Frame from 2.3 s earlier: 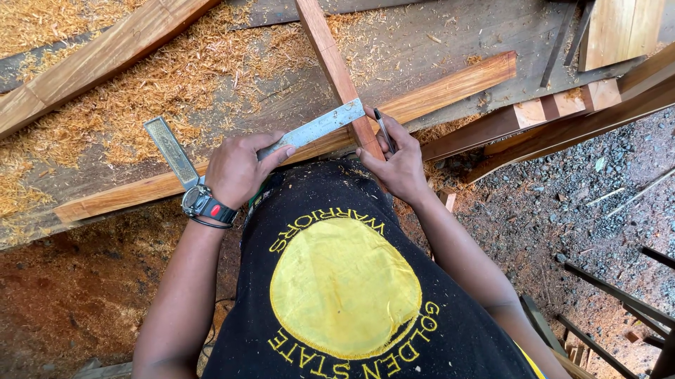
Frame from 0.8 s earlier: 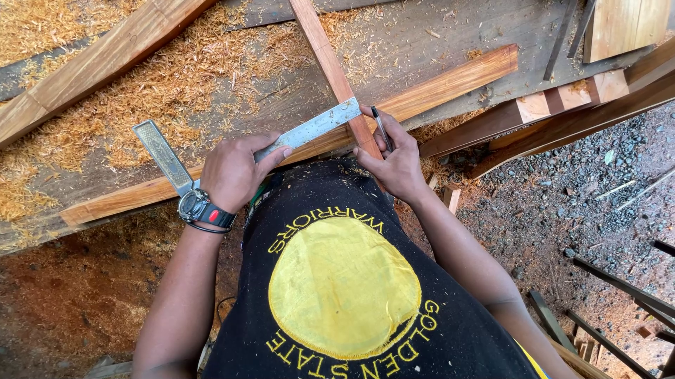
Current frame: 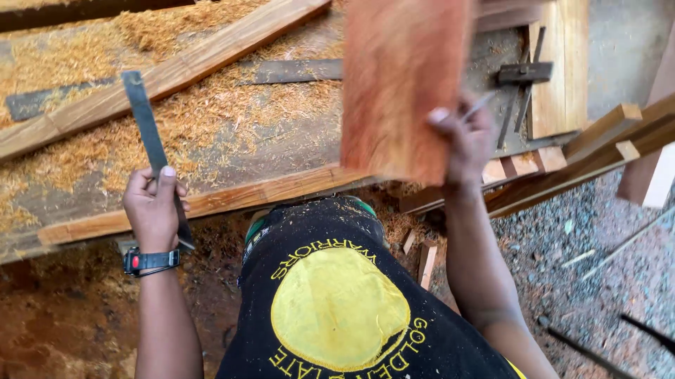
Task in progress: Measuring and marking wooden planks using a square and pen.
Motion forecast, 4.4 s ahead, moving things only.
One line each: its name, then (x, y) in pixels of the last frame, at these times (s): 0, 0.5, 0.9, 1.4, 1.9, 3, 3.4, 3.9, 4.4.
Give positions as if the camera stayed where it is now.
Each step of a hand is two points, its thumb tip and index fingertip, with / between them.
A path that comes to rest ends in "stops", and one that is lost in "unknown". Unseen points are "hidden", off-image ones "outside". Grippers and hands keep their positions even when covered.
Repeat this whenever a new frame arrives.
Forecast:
metal try square: (154, 153) (152, 270) (97, 289) (14, 257) (107, 197) (85, 181) (85, 181) (93, 177) (97, 173)
pen: (477, 106) (307, 182) (189, 234) (61, 291) (135, 238) (40, 216) (38, 218) (43, 214) (47, 214)
left hand: (168, 169)/(166, 170) (161, 269)/(166, 270) (89, 284)/(92, 283) outside/(20, 211) (143, 230)/(158, 225) (119, 219)/(139, 207) (118, 221)/(138, 204) (133, 215)/(141, 205) (137, 212)/(145, 203)

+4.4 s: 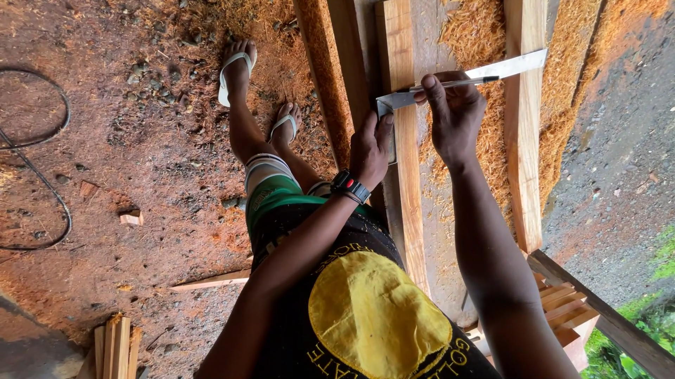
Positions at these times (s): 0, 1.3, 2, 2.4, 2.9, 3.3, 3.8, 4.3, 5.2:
metal try square: (443, 86) (442, 84) (440, 85) (439, 73) (440, 36) (440, 37) (440, 36) (443, 36) (441, 29)
pen: (447, 84) (441, 82) (455, 79) (455, 62) (452, 30) (443, 28) (442, 26) (456, 23) (448, 14)
left hand: (386, 121)/(386, 116) (388, 118)/(387, 118) (387, 116)/(385, 117) (386, 106)/(381, 116) (382, 71)/(377, 79) (382, 72)/(378, 69) (382, 72)/(379, 69) (381, 72)/(378, 82) (380, 65)/(377, 63)
right hand: (424, 76)/(421, 81) (416, 77)/(416, 93) (433, 73)/(431, 80) (436, 53)/(425, 55) (430, 16)/(416, 32) (416, 19)/(412, 33) (415, 18)/(412, 34) (435, 13)/(431, 28) (422, 5)/(416, 19)

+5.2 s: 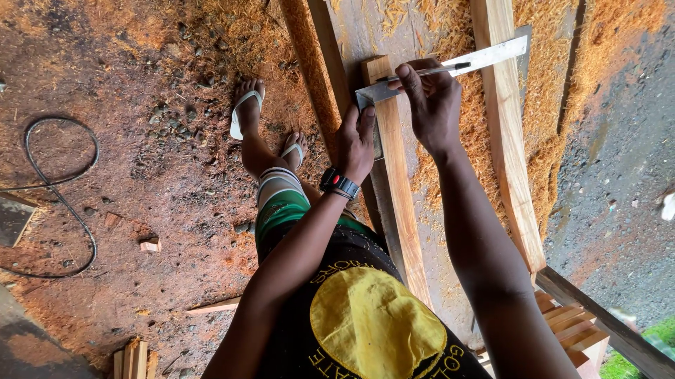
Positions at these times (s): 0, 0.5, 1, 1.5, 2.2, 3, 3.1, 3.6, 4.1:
metal try square: (424, 77) (422, 68) (421, 67) (422, 66) (422, 67) (427, 68) (426, 63) outside outside
pen: (424, 72) (425, 63) (422, 62) (418, 58) (418, 58) (420, 66) (428, 71) (449, 274) (325, 323)
long curved wooden plank: (401, 200) (401, 200) (401, 200) (401, 200) (401, 200) (401, 200) (401, 200) (401, 200) (455, 291)
left hand: (371, 110)/(370, 106) (370, 101)/(367, 103) (370, 100)/(366, 98) (369, 100)/(369, 102) (372, 101)/(370, 99) (370, 102)/(368, 108) (365, 99)/(363, 100) outside (347, 78)/(384, 62)
right hand: (400, 67)/(398, 74) (398, 57)/(396, 64) (396, 57)/(395, 65) (392, 55)/(392, 66) (391, 55)/(393, 66) (396, 64)/(394, 66) (402, 68)/(398, 66) (449, 258)/(447, 253) (330, 317)/(330, 308)

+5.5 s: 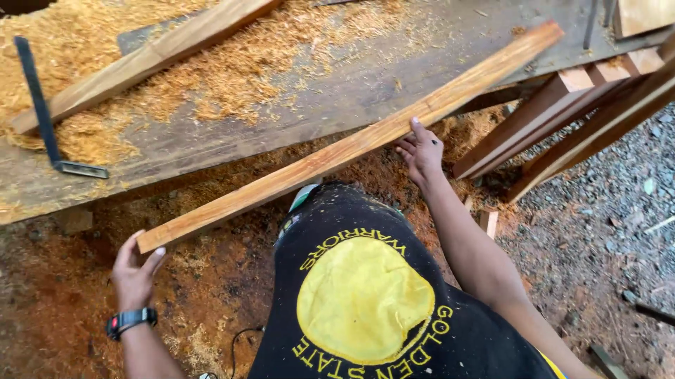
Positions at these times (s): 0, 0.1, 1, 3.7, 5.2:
long curved wooden plank: (359, 144) (360, 141) (346, 120) (649, 124) hidden
left hand: (162, 251)/(142, 230) (158, 232)/(139, 218) (124, 152)/(137, 152) outside unknown
right hand: (412, 118)/(412, 127) (408, 120)/(409, 131) (395, 100)/(406, 116) (640, 201)/(615, 196) (516, 260)/(500, 262)

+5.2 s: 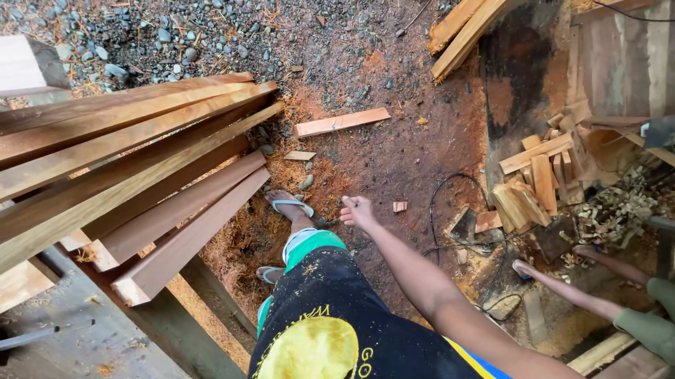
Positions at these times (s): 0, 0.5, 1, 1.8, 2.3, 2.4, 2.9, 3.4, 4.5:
long curved wooden plank: (127, 168) (127, 168) (127, 168) (118, 177) (146, 184) (164, 195) (251, 209) (236, 264) (170, 272)
long curved wooden plank: (132, 184) (132, 184) (132, 184) (141, 185) (160, 202) (182, 214) (250, 222) (232, 305) (173, 332)
right hand: (341, 194)/(346, 199) (348, 196)/(351, 199) (355, 195)/(359, 201) (353, 202)/(355, 207) (312, 190)/(319, 192) (278, 185)/(283, 194) (235, 184)/(239, 191) (232, 245)/(251, 236) (224, 271)/(239, 258)

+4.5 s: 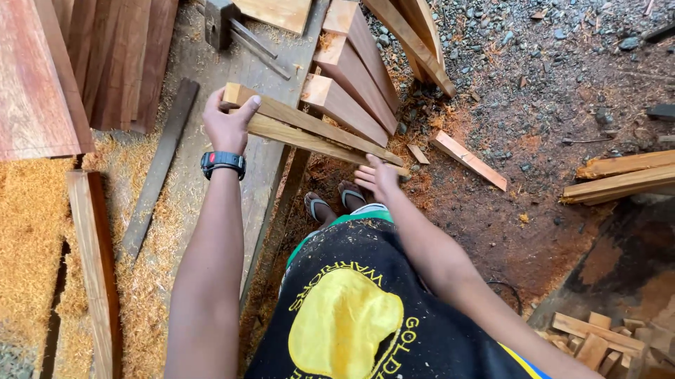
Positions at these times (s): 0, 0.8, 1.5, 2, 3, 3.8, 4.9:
pen: hidden (391, 174) (292, 259) (236, 326) hidden (310, 149) (276, 258)
long curved wooden plank: (314, 124) (365, 168) outside outside (211, 356) (233, 323) (241, 316)
long curved wooden plank: (322, 145) (304, 122) stops
left hand: (259, 96)/(232, 84) (367, 212)/(343, 191) outside outside outside outside (158, 352)/(131, 365)
right hand: (367, 152)/(369, 161) (378, 195)/(382, 178) (302, 285)/(278, 270) (252, 347)/(233, 331) (299, 200)/(285, 184) (305, 165)/(287, 146) (267, 273)/(255, 253)

